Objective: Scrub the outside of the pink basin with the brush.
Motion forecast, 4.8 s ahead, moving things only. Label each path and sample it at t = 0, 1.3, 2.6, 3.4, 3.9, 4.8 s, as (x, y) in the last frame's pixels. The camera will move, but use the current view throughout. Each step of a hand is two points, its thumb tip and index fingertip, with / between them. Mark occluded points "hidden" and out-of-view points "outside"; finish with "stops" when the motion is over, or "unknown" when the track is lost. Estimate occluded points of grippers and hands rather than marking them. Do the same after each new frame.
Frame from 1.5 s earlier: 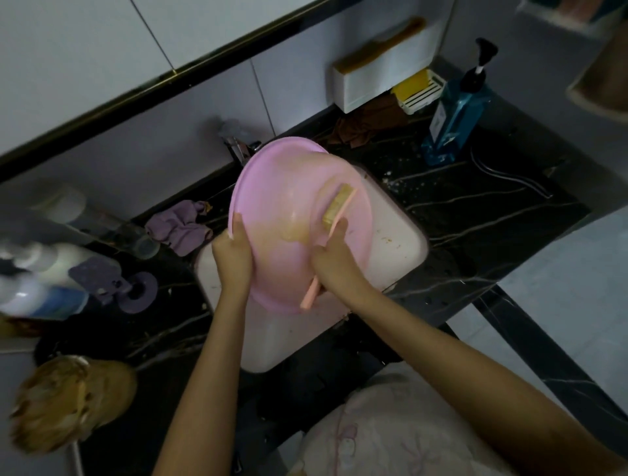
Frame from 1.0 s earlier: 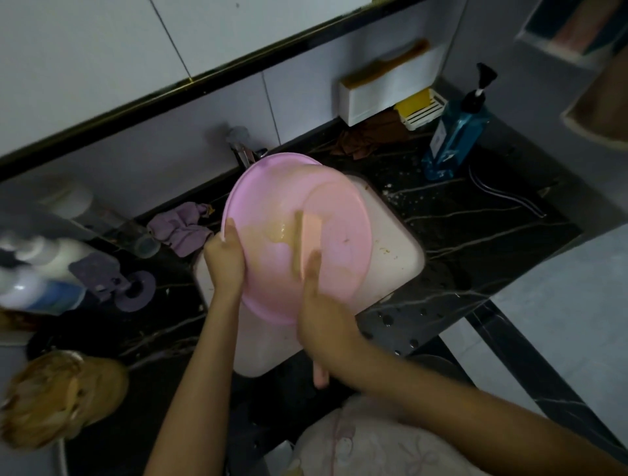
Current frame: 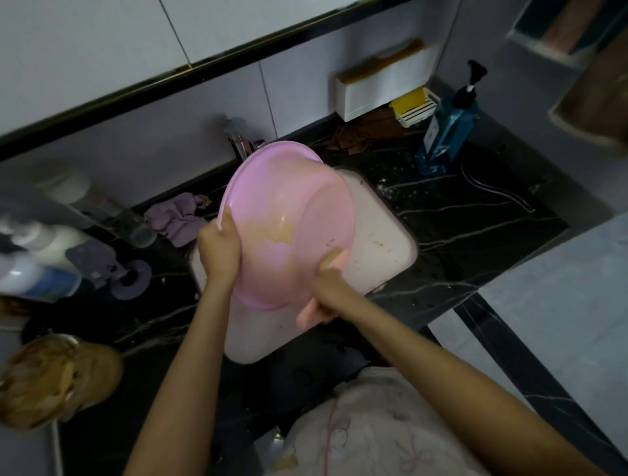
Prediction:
pink plastic basin: (286, 225) (280, 231) (311, 230) (312, 214) (301, 220) (296, 220)
pink scrub brush: (327, 280) (330, 214) (324, 179) (312, 229) (312, 257) (387, 223)
left hand: (220, 207)/(226, 239) (220, 228)/(225, 240) (269, 213)/(282, 224) (260, 244)/(269, 251) (246, 218)/(253, 235) (270, 210)/(260, 219)
right hand: (313, 283)/(321, 283) (320, 233)/(322, 183) (337, 201)/(335, 160) (339, 274)/(325, 219) (350, 287)/(321, 250) (392, 240)/(390, 209)

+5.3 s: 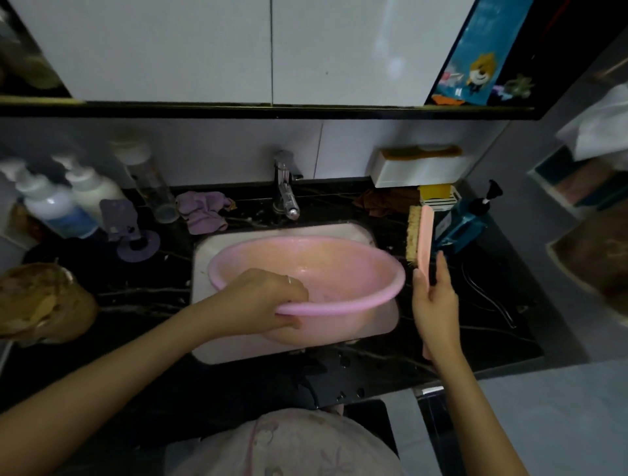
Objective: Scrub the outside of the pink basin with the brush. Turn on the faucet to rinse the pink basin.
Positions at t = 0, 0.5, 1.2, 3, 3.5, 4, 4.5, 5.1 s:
pink plastic basin: (307, 285) (273, 282) (295, 285) stops
pink scrub brush: (423, 257) (375, 251) (280, 184) hidden hidden (343, 241) (318, 265) (323, 263)
left hand: (297, 326)/(291, 315) (259, 349)/(266, 344) (301, 344)/(285, 333) unknown
right hand: (417, 272)/(435, 251) (377, 275)/(377, 262) (301, 183)/(286, 150) unknown

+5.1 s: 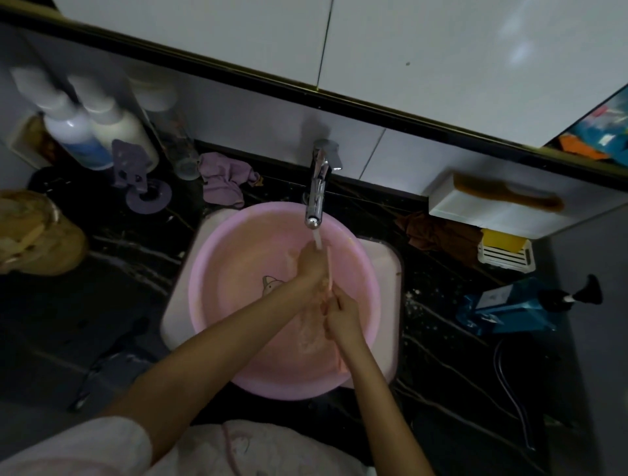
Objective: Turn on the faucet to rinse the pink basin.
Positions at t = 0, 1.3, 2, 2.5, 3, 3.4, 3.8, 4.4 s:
pink plastic basin: (285, 300) (285, 300) (285, 300) (285, 300) (285, 300) (285, 294) (274, 289) (273, 290)
pink scrub brush: (330, 288) (325, 279) (322, 276) (315, 267) (317, 261) (319, 251) (341, 286) (340, 255)
left hand: (325, 246)/(333, 254) (315, 250)/(315, 249) (317, 250)/(322, 251) (307, 232)/(315, 242) (236, 247)/(243, 233) (214, 246)/(215, 227) (214, 230)/(233, 196) (213, 231)/(235, 187)
right hand: (331, 296)/(316, 286) (334, 298)/(323, 278) (331, 295)/(319, 275) (319, 279)/(308, 267) (325, 266)/(321, 278) (327, 260)/(320, 243) (339, 286)/(332, 272) (338, 254)/(340, 251)

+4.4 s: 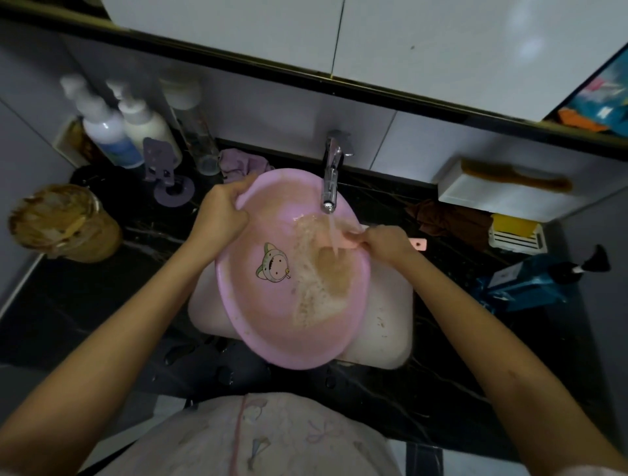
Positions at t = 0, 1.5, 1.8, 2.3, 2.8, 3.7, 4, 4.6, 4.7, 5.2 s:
pink plastic basin: (292, 269) (289, 268) (278, 266) (280, 264) (281, 265) (289, 266) (295, 267) (300, 269) (301, 270) (299, 276)
pink scrub brush: (353, 240) (362, 242) (348, 226) (326, 300) (332, 239) (333, 280) (337, 233) (318, 313) (328, 296) (334, 266)
left hand: (237, 214)/(256, 174) (239, 200)/(256, 163) (240, 189)/(261, 160) (244, 183)/(263, 152) (252, 180)/(269, 149) (273, 176)/(288, 156) (282, 176)/(296, 158) (291, 175)/(304, 157) (292, 174)/(305, 155) (280, 180)/(293, 175)
right hand: (352, 238)/(353, 237) (358, 240)/(358, 240) (356, 228)/(341, 218) (333, 305)/(333, 315) (331, 234)/(328, 230) (337, 278)/(338, 275) (340, 240)/(335, 230) (336, 316)/(320, 307) (333, 301)/(328, 300) (330, 263)/(340, 271)

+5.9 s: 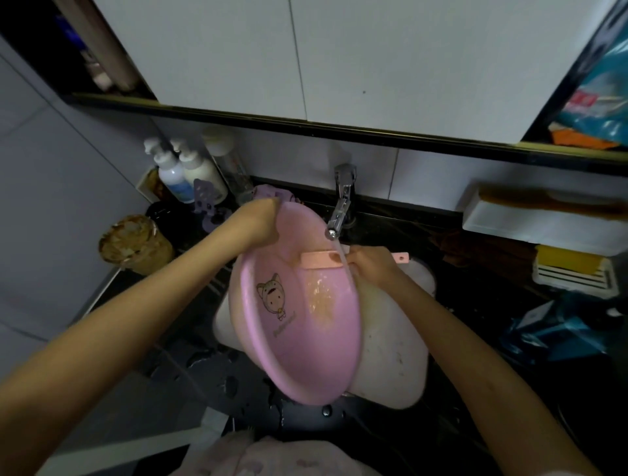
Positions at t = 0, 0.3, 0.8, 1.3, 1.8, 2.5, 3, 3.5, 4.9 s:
pink scrub brush: (339, 259) (353, 306) (340, 246) (343, 267) (346, 284) (353, 316) (334, 249) (346, 332) (346, 307)
left hand: (267, 232)/(279, 205) (281, 216)/(297, 211) (284, 216)/(296, 209) (285, 217)/(298, 210) (285, 216)/(298, 209) (285, 215)/(298, 208) (284, 216)/(297, 208) (281, 215)/(297, 210) (275, 238)/(272, 206)
right hand: (339, 262)/(340, 263) (341, 305)/(358, 307) (347, 255)/(341, 255) (345, 268)/(350, 271) (346, 294)/(363, 292) (357, 338)/(373, 326) (344, 260)/(345, 254) (361, 347)/(365, 356) (338, 301)/(352, 312)

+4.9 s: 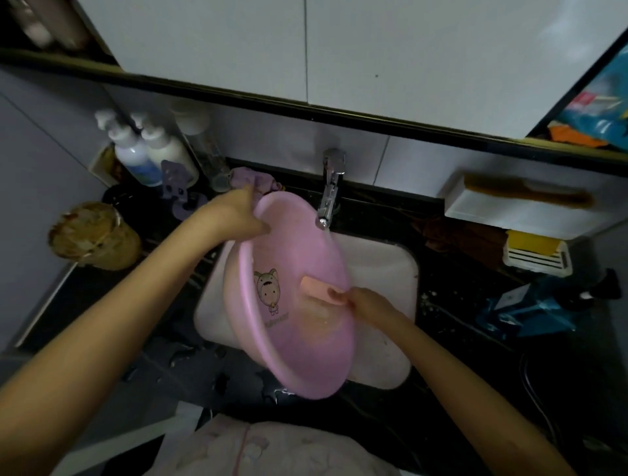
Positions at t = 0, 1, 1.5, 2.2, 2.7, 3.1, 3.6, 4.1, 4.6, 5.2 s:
pink scrub brush: (334, 294) (327, 239) (338, 294) (319, 231) (323, 232) (330, 240) (343, 292) (351, 288) (332, 243) (334, 252)
left hand: (266, 230)/(259, 194) (286, 211)/(290, 198) (263, 217)/(279, 192) (272, 207)/(292, 206) (275, 207)/(296, 205) (275, 206)/(296, 204) (269, 252)/(265, 198) (261, 218)/(282, 200) (268, 211)/(292, 209) (269, 210)/(290, 206)
right hand: (327, 290)/(338, 298) (339, 246)/(326, 243) (327, 298)/(340, 294) (343, 247)/(326, 240) (336, 235)/(320, 232) (343, 241)/(327, 239) (334, 290)/(350, 292) (338, 285)/(352, 289) (339, 253)/(331, 244) (338, 257)/(336, 252)

